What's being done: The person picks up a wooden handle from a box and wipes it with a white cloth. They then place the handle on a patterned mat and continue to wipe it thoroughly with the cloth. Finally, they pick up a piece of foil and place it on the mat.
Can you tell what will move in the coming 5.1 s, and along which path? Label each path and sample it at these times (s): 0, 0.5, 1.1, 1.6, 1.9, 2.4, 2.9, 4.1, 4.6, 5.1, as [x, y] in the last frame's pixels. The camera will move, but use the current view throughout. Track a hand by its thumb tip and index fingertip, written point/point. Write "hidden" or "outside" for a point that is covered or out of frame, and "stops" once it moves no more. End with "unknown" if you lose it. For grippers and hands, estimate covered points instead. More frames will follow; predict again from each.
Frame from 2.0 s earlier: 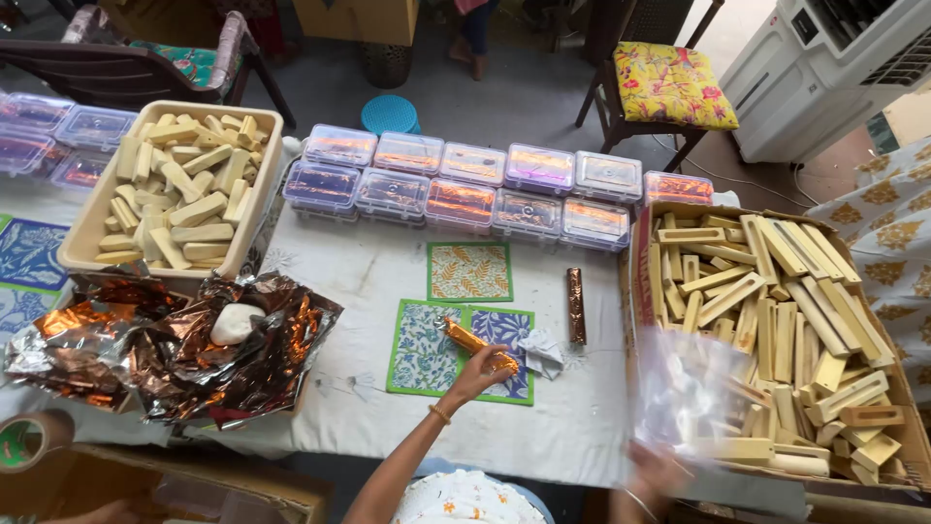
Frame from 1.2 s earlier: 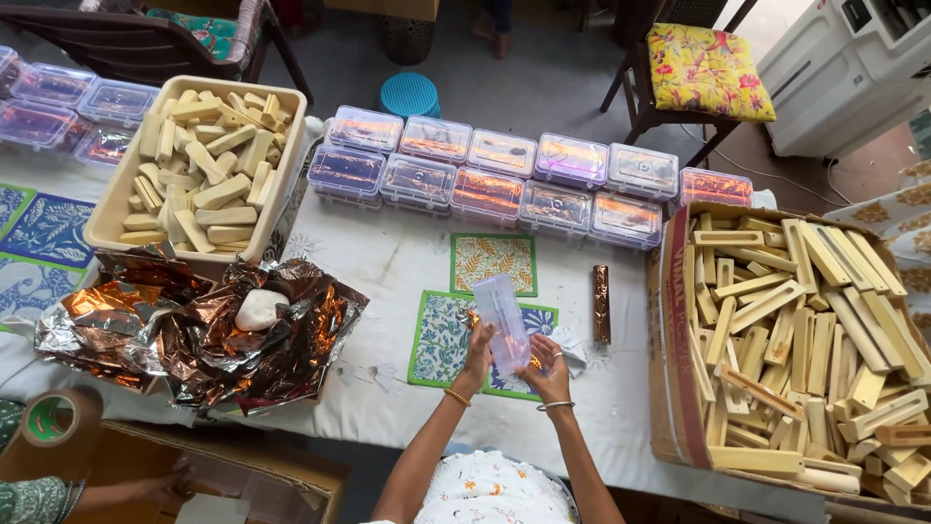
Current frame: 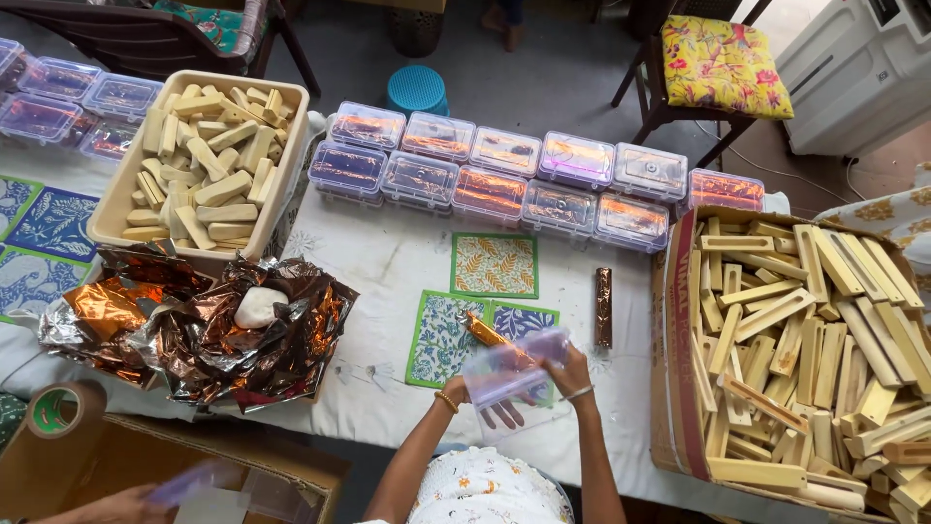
clear plastic lidded box: [512, 378] [518, 339] [436, 334] [459, 327] [485, 324] [490, 327] [488, 326] [487, 322] [486, 317] [491, 325]
orange foil-wrapped handle: [496, 341] [496, 341] [494, 356] [541, 340] [522, 361] [482, 345] [480, 344] [490, 333] stops
dark brown foil-wrapped handle: [602, 309] [602, 309] [602, 309] [602, 309] [602, 309] [602, 309] [602, 309] [594, 304] [556, 307] [488, 351]
left hand: [514, 368]/[532, 401] [481, 349]/[494, 348] [389, 319]/[405, 323] [440, 305]/[434, 310] [452, 315]/[440, 306] [451, 325]/[453, 322] [457, 330]/[453, 323] [462, 348]/[454, 332] [461, 347]/[453, 328] [447, 341]/[438, 326]
right hand: [538, 359]/[544, 343] [548, 329]/[566, 320] [505, 361]/[517, 346] [545, 356]/[561, 346] [543, 367]/[548, 343] [507, 355]/[508, 337] [501, 354]/[502, 331] [584, 325]/[609, 325] [557, 325]/[552, 325] [508, 368]/[515, 363]

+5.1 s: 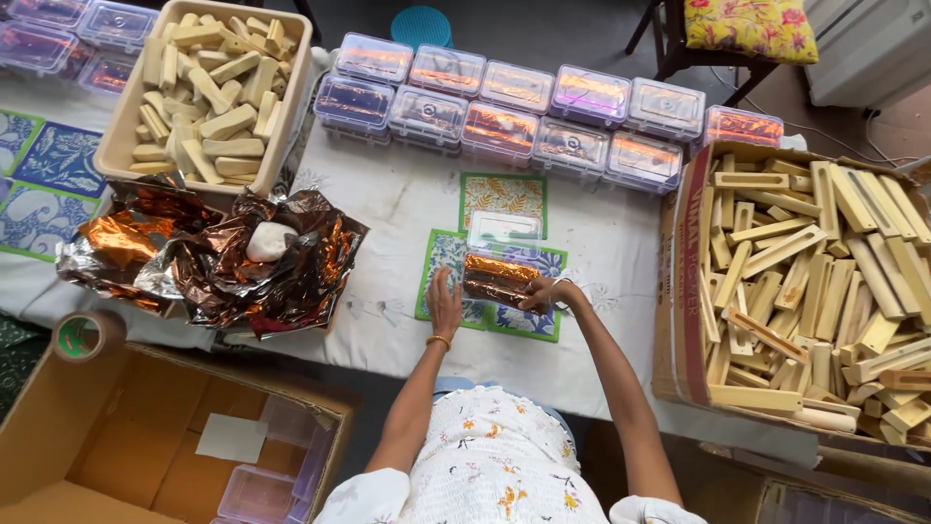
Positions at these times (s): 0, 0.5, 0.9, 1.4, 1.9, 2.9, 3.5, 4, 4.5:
orange foil-wrapped handle: [502, 268] [502, 268] [502, 268] [504, 263] [502, 263] hidden hidden hidden [514, 251]
left hand: [458, 281]/[448, 266] [461, 286]/[460, 276] [470, 286]/[465, 273] [457, 275]/[458, 270] [472, 284]/[461, 272] [472, 262]/[467, 269] [485, 281]/[483, 249] [483, 282]/[482, 254] [491, 310]/[484, 278]
right hand: [519, 308]/[525, 305] [514, 302]/[517, 281] [543, 238]/[559, 237] [520, 315]/[529, 281] [513, 318]/[525, 287] [511, 295]/[537, 261] [515, 287]/[536, 257] [508, 287]/[549, 270] [526, 291]/[526, 296]

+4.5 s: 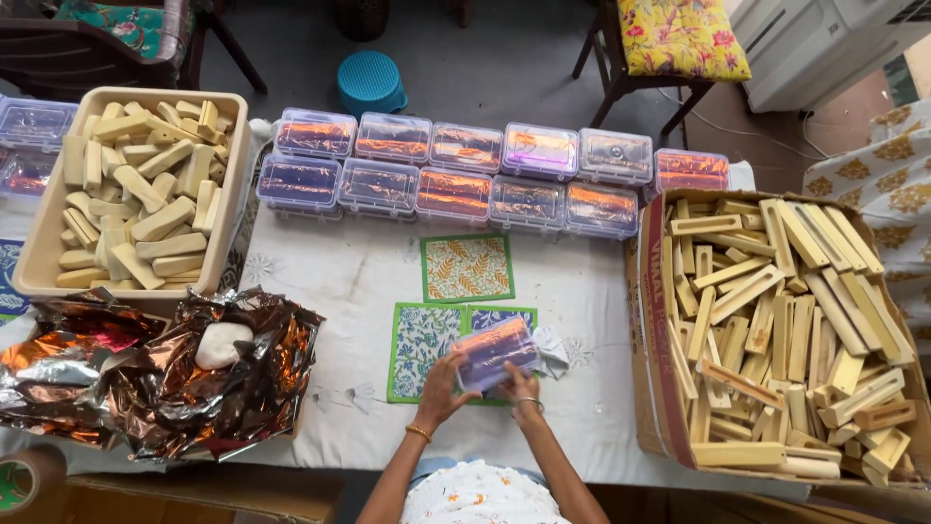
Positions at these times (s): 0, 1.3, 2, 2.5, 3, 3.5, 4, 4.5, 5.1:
clear plastic lidded box: [495, 354] [630, 245] stops
slotted wooden handle: hidden hidden hidden hidden hidden hidden hidden [660, 336] [481, 383]
slotted wooden handle: hidden hidden hidden hidden hidden hidden hidden [695, 361] [526, 389]
left hand: [476, 392]/[464, 360] [457, 369]/[446, 346] [466, 370]/[453, 350] outside outside outside outside outside [481, 400]/[475, 391]
right hand: [509, 361]/[510, 363] [591, 270]/[583, 267] [708, 400]/[711, 399] [741, 375]/[760, 373] [735, 358]/[762, 365] [727, 349]/[751, 351] [685, 345]/[733, 338] [640, 355]/[673, 344] [527, 379]/[534, 367]

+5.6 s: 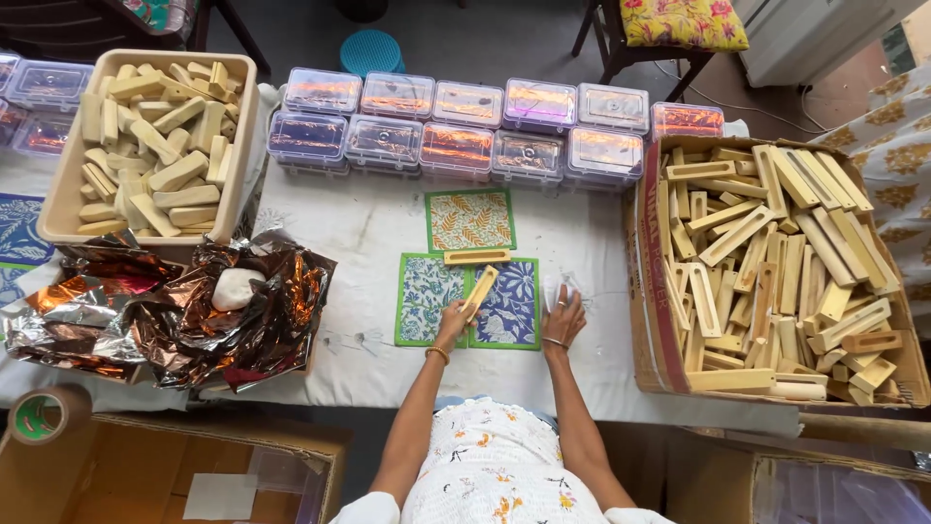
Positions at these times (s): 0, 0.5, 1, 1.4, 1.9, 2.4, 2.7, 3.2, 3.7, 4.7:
white cloth: [560, 294] [574, 284] [560, 283] [526, 304] [528, 296] [513, 271] [471, 292] [483, 281] [488, 279] [497, 284]
right hand: [542, 307]/[566, 282] [562, 292]/[574, 290] [561, 292]/[570, 288] [526, 313]/[537, 305] [511, 311]/[529, 296] [524, 284]/[526, 272] [485, 303]/[477, 291] [494, 290]/[486, 286] [498, 287]/[496, 283] [509, 292]/[503, 283]

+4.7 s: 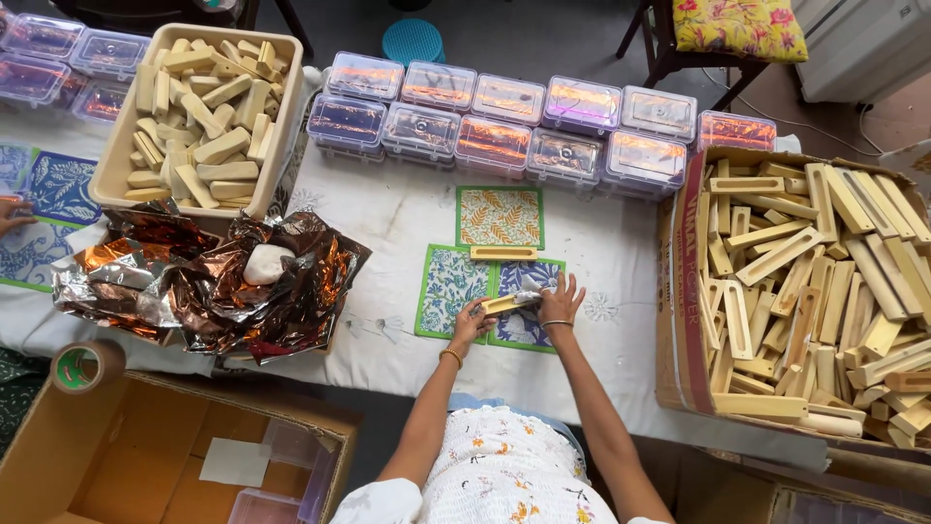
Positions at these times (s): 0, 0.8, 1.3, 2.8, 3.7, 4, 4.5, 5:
white cloth: [531, 297] [496, 295] [528, 293] [522, 290] [492, 290] [532, 287] [521, 291] [499, 293]
right hand: [539, 302]/[533, 292] [499, 304]/[501, 300] [538, 296]/[533, 285] [532, 304]/[525, 294] [499, 307]/[496, 297] [538, 303]/[535, 291] [524, 305]/[523, 294] [507, 310]/[503, 298]

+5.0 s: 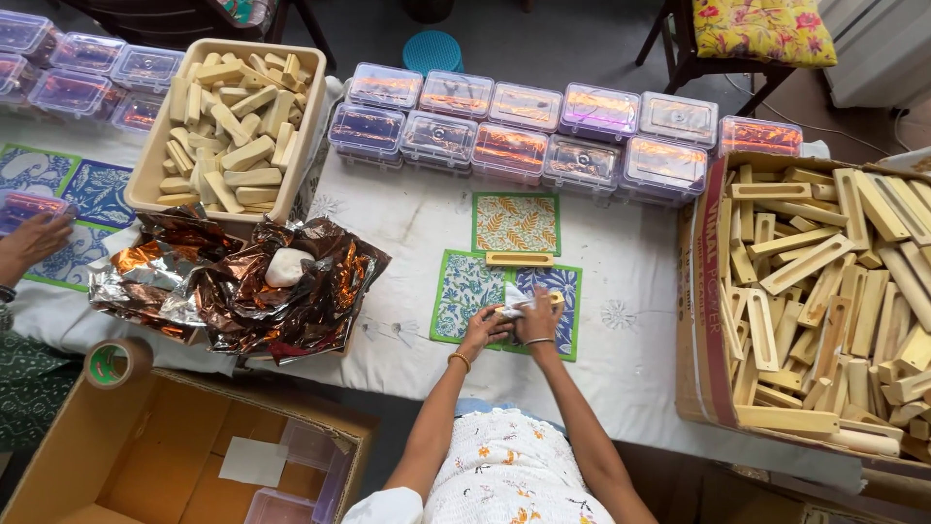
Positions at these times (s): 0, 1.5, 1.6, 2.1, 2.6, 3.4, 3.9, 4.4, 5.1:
white cloth: [515, 300] [512, 301] [536, 299] [513, 285] [543, 289] [525, 290] [562, 288] [514, 301] [521, 295]
right hand: [523, 316]/[519, 305] [531, 312]/[524, 303] [544, 310]/[536, 301] [524, 306]/[517, 295] [546, 312]/[543, 287] [519, 305]/[527, 285] [555, 300]/[562, 283] [513, 320]/[518, 294] [517, 309]/[520, 292]

